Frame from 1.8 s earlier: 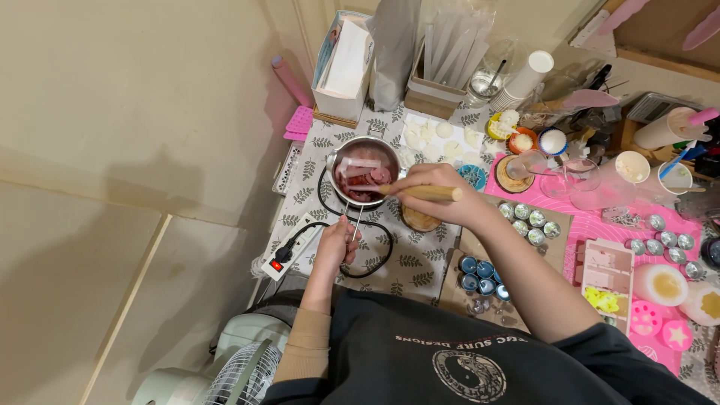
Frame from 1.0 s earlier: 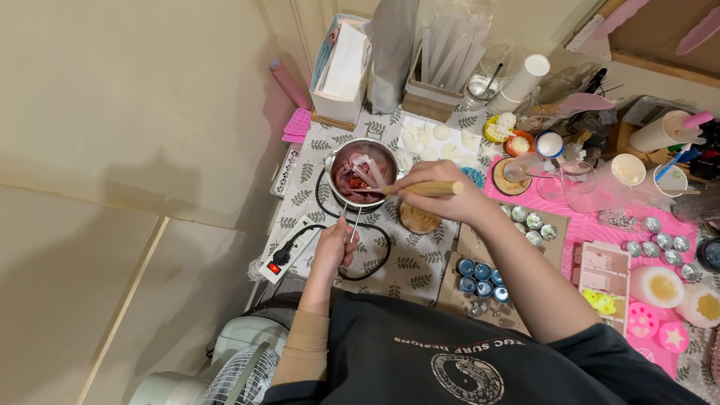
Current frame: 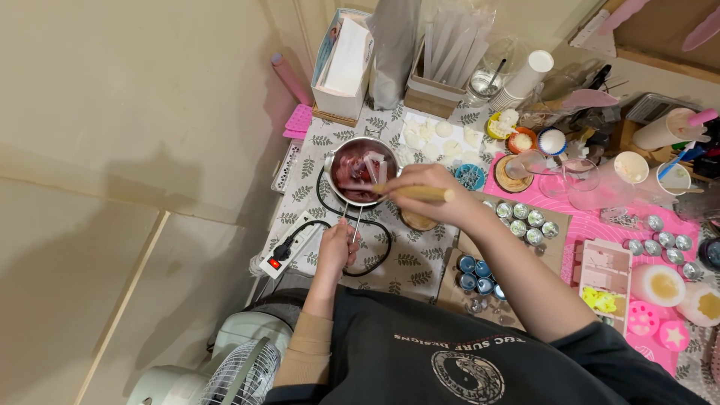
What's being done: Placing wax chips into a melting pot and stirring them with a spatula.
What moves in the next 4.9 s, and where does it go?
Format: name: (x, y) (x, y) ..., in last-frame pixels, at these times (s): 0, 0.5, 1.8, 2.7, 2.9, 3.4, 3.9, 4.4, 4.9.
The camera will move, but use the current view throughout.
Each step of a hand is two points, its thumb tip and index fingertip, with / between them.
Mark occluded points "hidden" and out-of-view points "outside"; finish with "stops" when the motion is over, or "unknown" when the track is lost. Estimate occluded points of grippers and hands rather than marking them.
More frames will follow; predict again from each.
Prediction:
pink silicone spatula with wooden handle: (396, 190) (394, 180) (405, 179) (410, 186) (403, 182) (397, 184) (401, 196) (405, 195) (415, 182)
right hand: (393, 199)/(386, 195) (394, 191)/(382, 180) (404, 185)/(396, 180) (412, 196)/(401, 190) (401, 189)/(393, 182) (398, 194)/(390, 184) (400, 206)/(391, 198) (405, 206)/(397, 199) (417, 192)/(407, 185)

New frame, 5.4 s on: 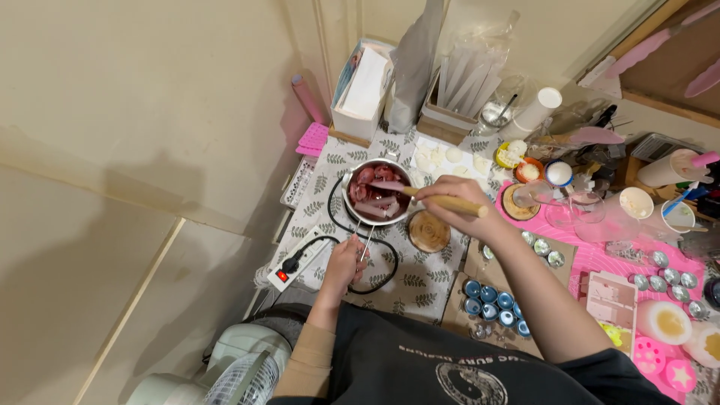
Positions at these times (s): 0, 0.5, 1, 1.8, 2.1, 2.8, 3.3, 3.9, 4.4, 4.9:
pink silicone spatula with wooden handle: (426, 197) (420, 208) (416, 212) (425, 200) (437, 206) (438, 213) (441, 209) (452, 188) (456, 200) (434, 216)
right hand: (428, 205)/(421, 199) (422, 218)/(412, 210) (415, 222)/(407, 214) (426, 206)/(420, 200) (439, 208)/(430, 206) (437, 215)/(427, 210) (434, 213)/(426, 208) (457, 183)/(447, 184) (469, 194)/(455, 195) (433, 214)/(427, 214)

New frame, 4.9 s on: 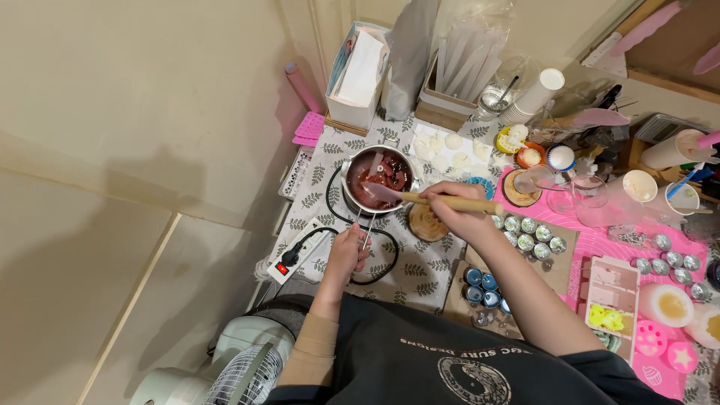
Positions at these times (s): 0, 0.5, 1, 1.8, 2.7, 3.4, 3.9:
pink silicone spatula with wooden handle: (432, 199) (443, 175) (451, 175) (430, 199) (442, 181) (447, 184) (437, 187)
right hand: (431, 197)/(425, 197) (439, 176)/(435, 174) (466, 168)/(453, 170) (426, 203)/(422, 202) (446, 176)/(434, 177) (444, 182)/(437, 180) (441, 187)/(436, 186)

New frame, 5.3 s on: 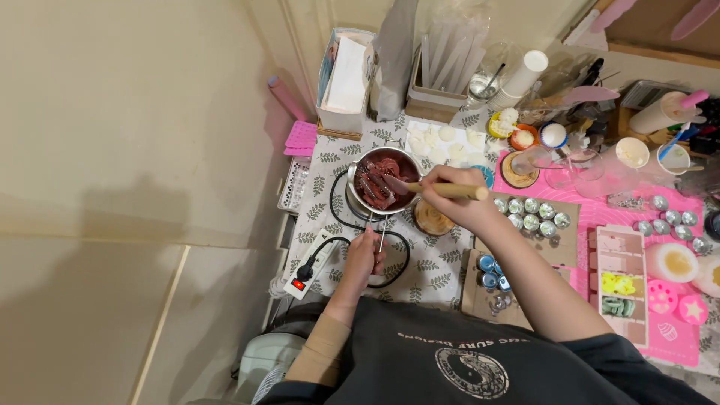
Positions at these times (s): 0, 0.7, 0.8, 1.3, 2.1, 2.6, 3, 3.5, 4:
pink silicone spatula with wooden handle: (433, 189) (455, 186) (456, 191) (435, 201) (431, 201) (445, 194) (433, 183) (436, 198) (440, 177)
right hand: (424, 188)/(429, 188) (455, 181)/(448, 183) (462, 186)/(454, 187) (431, 207)/(429, 199) (432, 211)/(422, 203) (445, 201)/(436, 195) (431, 188)/(422, 182) (433, 203)/(428, 199) (436, 181)/(429, 176)

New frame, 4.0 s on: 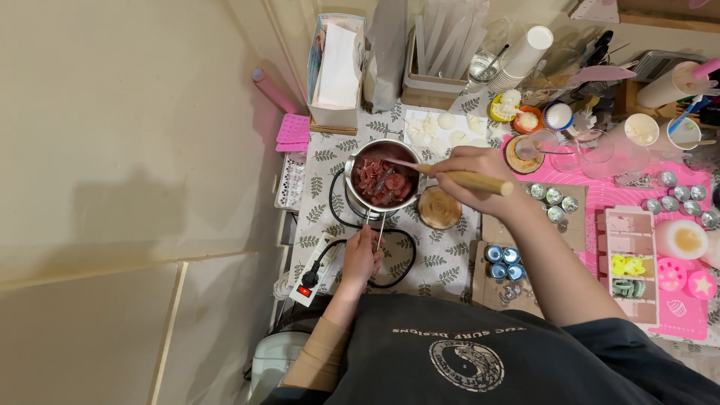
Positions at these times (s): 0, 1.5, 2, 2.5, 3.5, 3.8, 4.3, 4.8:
pink silicone spatula with wooden handle: (446, 174) (450, 179) (454, 196) (454, 172) (448, 192) (434, 173) (428, 193) (463, 185)
right hand: (441, 179)/(434, 174) (445, 182)/(438, 176) (452, 201)/(445, 199) (454, 177)/(445, 172) (446, 198)/(438, 194) (432, 181)/(425, 172) (425, 201)/(417, 195) (456, 189)/(449, 185)

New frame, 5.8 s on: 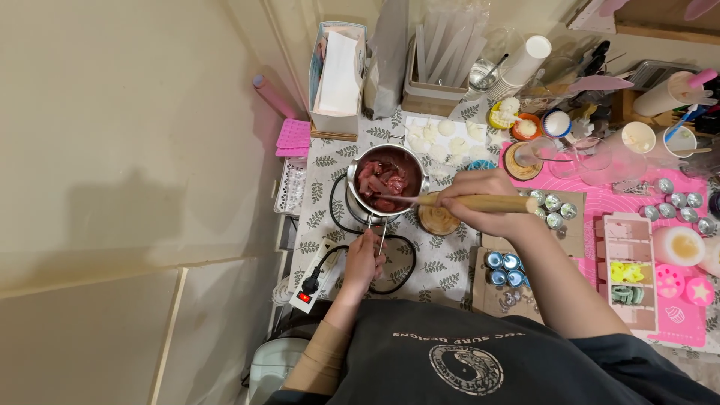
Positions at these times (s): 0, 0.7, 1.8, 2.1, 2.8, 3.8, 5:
pink silicone spatula with wooden handle: (453, 200) (452, 201) (440, 174) (461, 189) (448, 175) (441, 171) (444, 200)
right hand: (448, 204)/(443, 201) (446, 205)/(437, 202) (436, 176)/(431, 174) (457, 193)/(451, 188) (442, 175)/(439, 173) (436, 172)/(432, 171) (438, 202)/(434, 198)

